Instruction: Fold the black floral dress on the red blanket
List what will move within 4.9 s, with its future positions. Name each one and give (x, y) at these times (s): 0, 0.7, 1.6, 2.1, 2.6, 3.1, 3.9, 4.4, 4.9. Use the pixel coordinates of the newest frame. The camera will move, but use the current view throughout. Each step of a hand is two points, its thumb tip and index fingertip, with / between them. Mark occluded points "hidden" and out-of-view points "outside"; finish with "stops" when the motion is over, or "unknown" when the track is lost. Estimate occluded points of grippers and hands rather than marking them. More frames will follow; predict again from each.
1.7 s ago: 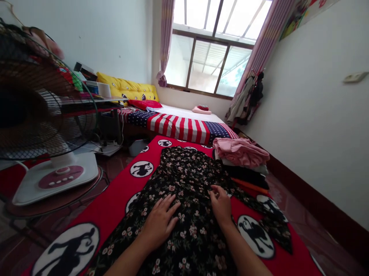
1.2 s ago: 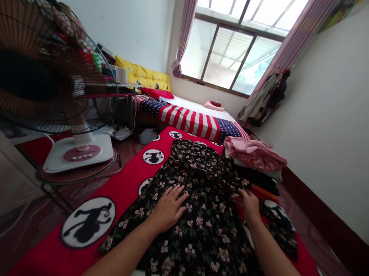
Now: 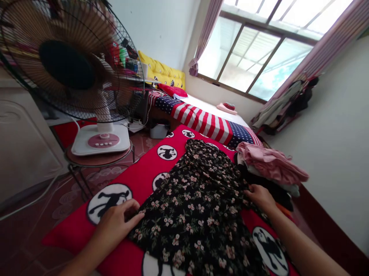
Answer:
black floral dress: (199, 201) (206, 207) (204, 204) (217, 205) (219, 198) (217, 188) (212, 178) (212, 177) (216, 182)
left hand: (143, 212)/(137, 215) (144, 211)/(141, 205) (146, 212)/(143, 206) (198, 217)/(201, 216) (213, 195)/(214, 191) (211, 183)/(212, 174) stops
right hand: (245, 190)/(249, 193) (267, 262)/(279, 275) (243, 179)/(245, 181) (274, 130)/(273, 130) (263, 154)/(263, 156) (217, 171)/(219, 173) (206, 144)/(205, 147) (197, 143)/(196, 143) (214, 147)/(213, 146)

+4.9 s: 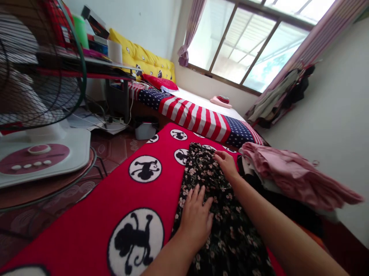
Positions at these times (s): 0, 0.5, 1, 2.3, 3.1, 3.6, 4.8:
black floral dress: (220, 211) (223, 224) (226, 228) (220, 218) (221, 220) stops
left hand: (212, 214)/(214, 198) (211, 213)/(214, 199) (212, 213)/(214, 198) (199, 196)/(197, 180) (198, 197)/(198, 180) (198, 196)/(198, 181) (200, 200)/(206, 193)
right hand: (214, 154)/(212, 152) (253, 226)/(254, 232) (264, 248)/(268, 255) (224, 171)/(222, 169) (231, 182)/(232, 182) (243, 188)/(239, 190) (200, 168)/(205, 174)

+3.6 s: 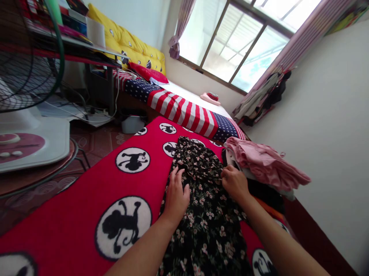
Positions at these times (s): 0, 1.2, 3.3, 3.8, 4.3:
black floral dress: (205, 203) (203, 205) (191, 206) (172, 202) (171, 251)
left hand: (185, 184)/(185, 170) (186, 187)/(192, 181) (182, 156)/(185, 148) (161, 151)/(165, 143) (146, 199)/(145, 180)
right hand: (224, 176)/(221, 178) (188, 159)/(192, 164) unknown

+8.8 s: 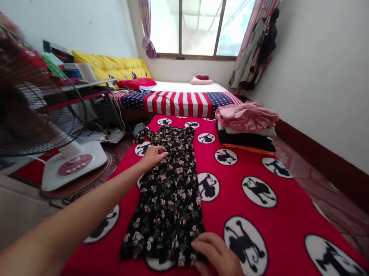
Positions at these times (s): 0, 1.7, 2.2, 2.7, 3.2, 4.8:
black floral dress: (170, 184) (171, 188) (176, 168) (176, 164) (177, 159) (165, 163)
left hand: (168, 153)/(167, 151) (170, 177)/(170, 164) (173, 138)/(177, 135) (173, 135)/(172, 135) (166, 132)/(165, 133) (139, 131)/(135, 132)

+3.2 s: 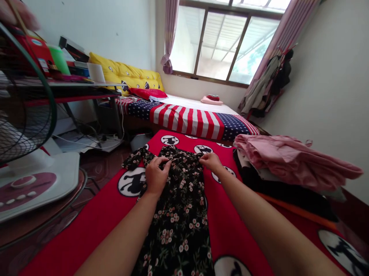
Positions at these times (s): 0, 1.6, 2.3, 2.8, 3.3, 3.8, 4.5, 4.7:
black floral dress: (180, 205) (160, 212) outside (169, 245) (170, 246) (169, 238) (174, 230) (176, 235)
left hand: (170, 161)/(169, 161) (132, 153)/(127, 152) (211, 107)/(203, 105) (162, 182)/(181, 176) (165, 185)/(173, 187) (169, 163)/(172, 164) (182, 198)/(182, 180) (187, 200)/(192, 188)
right hand: (200, 161)/(200, 159) (170, 186)/(173, 173) (167, 157)/(190, 131) (255, 176)/(246, 172) (221, 240)/(206, 221) (262, 197)/(264, 196) (237, 201)/(245, 203) (250, 188)/(249, 188)

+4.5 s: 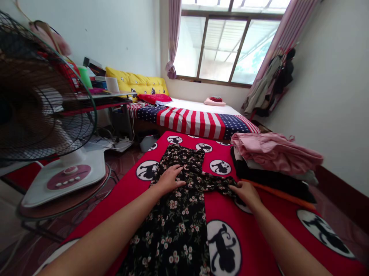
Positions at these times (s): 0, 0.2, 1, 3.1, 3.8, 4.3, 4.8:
black floral dress: (179, 205) (180, 208) (178, 203) (178, 258) (178, 212) (177, 204) (176, 208)
left hand: (185, 183)/(185, 170) (189, 183)/(193, 175) (162, 164)/(159, 159) (141, 222)/(159, 221) (158, 171)/(153, 163) (180, 218)/(183, 199) (140, 228)/(144, 210)
right hand: (229, 185)/(235, 187) (239, 175)/(238, 175) (184, 158)/(185, 161) (220, 233)/(211, 226) (201, 182)/(202, 181) (186, 222)/(188, 201) (202, 257)/(211, 228)

